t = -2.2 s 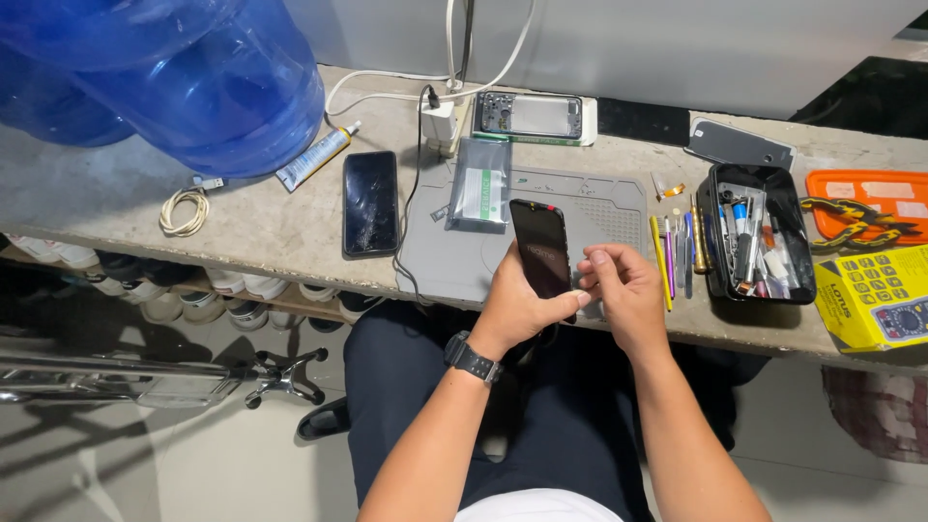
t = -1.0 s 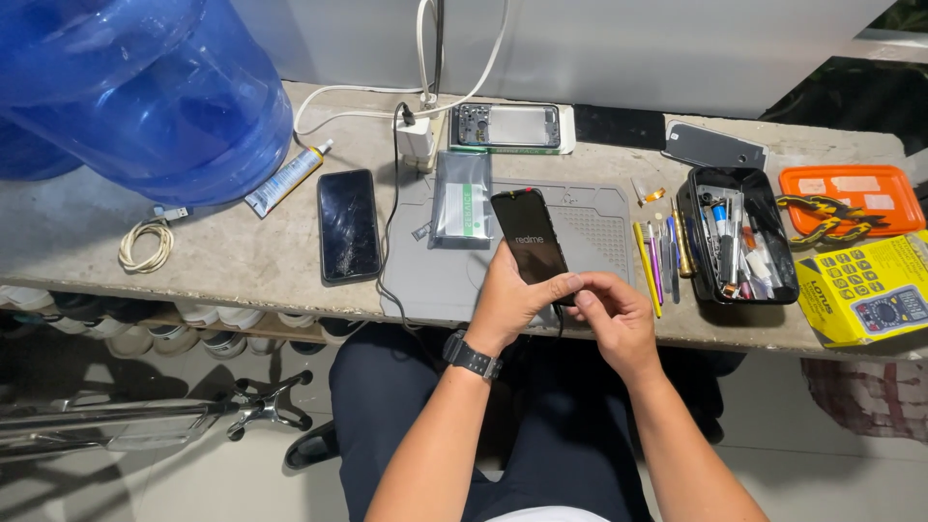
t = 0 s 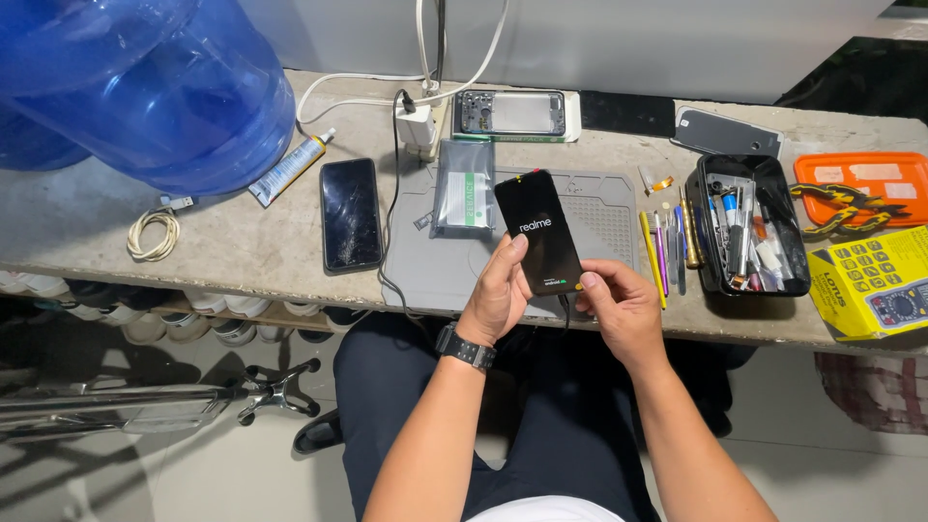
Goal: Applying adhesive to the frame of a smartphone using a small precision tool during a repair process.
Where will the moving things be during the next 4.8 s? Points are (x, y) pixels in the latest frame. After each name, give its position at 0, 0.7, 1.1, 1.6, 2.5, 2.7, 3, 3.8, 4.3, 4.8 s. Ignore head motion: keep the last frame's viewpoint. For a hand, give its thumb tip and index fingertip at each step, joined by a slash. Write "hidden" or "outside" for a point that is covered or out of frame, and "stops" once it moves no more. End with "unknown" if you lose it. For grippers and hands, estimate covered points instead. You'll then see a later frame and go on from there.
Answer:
left hand: (524, 241)/(541, 223) (542, 255)/(545, 218) (551, 274)/(544, 226) (549, 269)/(542, 229) (549, 273)/(542, 230) (548, 271)/(541, 231) (548, 270)/(541, 231) (498, 231)/(528, 220) stops
right hand: (585, 274)/(579, 262) (584, 275)/(579, 263) (582, 279)/(577, 268) (581, 280)/(577, 268) (581, 279)/(576, 268) (580, 279)/(576, 268) (581, 280)/(576, 268) (579, 283)/(575, 263) (562, 292)/(574, 263) (561, 287)/(576, 260)

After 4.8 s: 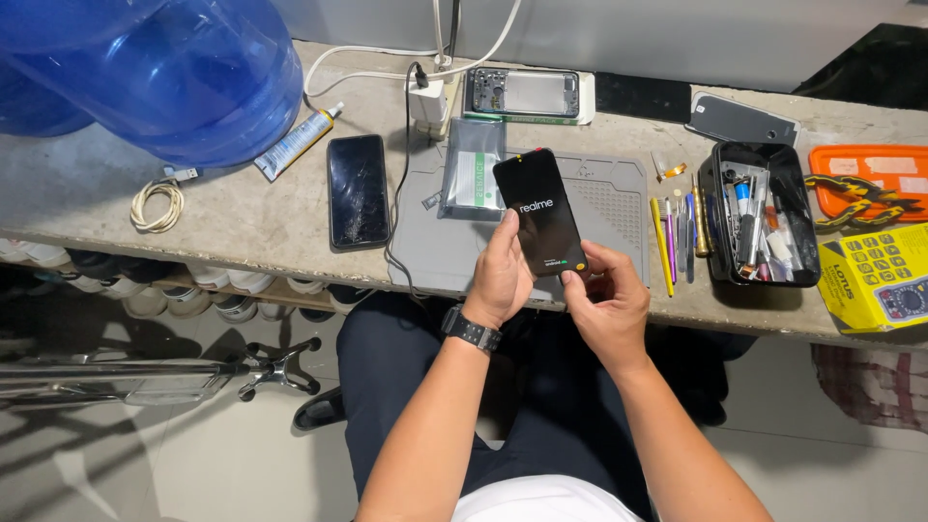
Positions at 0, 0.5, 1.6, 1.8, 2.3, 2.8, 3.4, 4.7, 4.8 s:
black realme smartphone: (539, 212) (552, 210) (551, 227) (549, 228) (546, 232) (544, 231) stops
left hand: (513, 209)/(543, 193) (551, 263)/(555, 201) (545, 279)/(554, 215) (543, 279)/(553, 220) (534, 285)/(547, 232) (536, 287)/(548, 231) (556, 285)/(555, 233) (585, 266)/(550, 240) (583, 266)/(549, 239)
right hand: (569, 272)/(586, 244) (580, 271)/(601, 238) (571, 289)/(594, 262) (569, 289)/(592, 262) (566, 293)/(588, 269) (564, 292)/(585, 269) (563, 292)/(584, 268) (565, 291)/(582, 264) (565, 290)/(573, 272)

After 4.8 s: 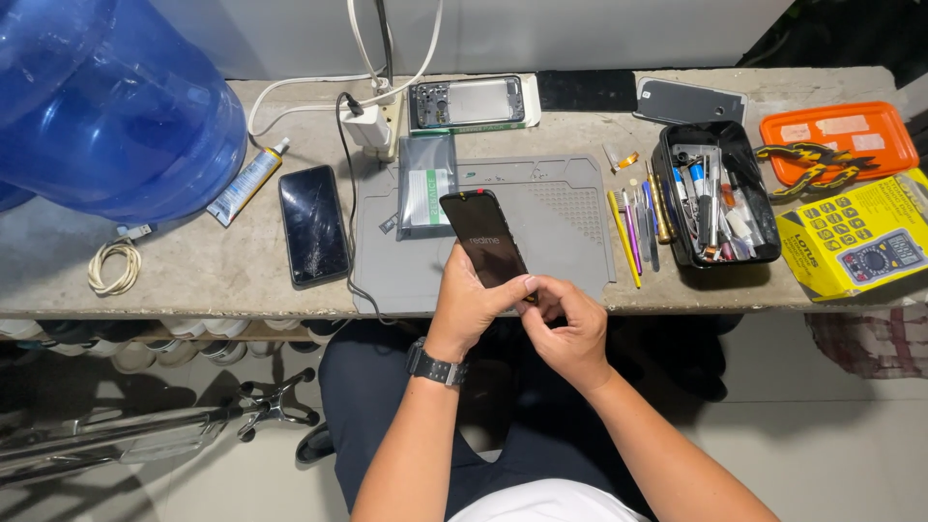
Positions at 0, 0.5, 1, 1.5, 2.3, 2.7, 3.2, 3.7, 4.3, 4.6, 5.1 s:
left hand: (535, 274)/(499, 252) (533, 277)/(495, 249) (533, 279)/(495, 244) (532, 281)/(498, 243) (525, 287)/(494, 240) (522, 290)/(494, 242) (526, 295)/(499, 242) (528, 295)/(504, 243) (529, 298)/(504, 247) (527, 298)/(503, 245) (525, 285)/(498, 246)
right hand: (526, 299)/(530, 281) (521, 301)/(523, 286) (560, 260)/(546, 255) (534, 261)/(527, 257) (528, 261)/(522, 255) (522, 244)/(513, 236) (507, 241)/(497, 240) (513, 242)/(503, 245) (515, 244)/(505, 248) (512, 239)/(500, 242) (519, 249)/(511, 243)

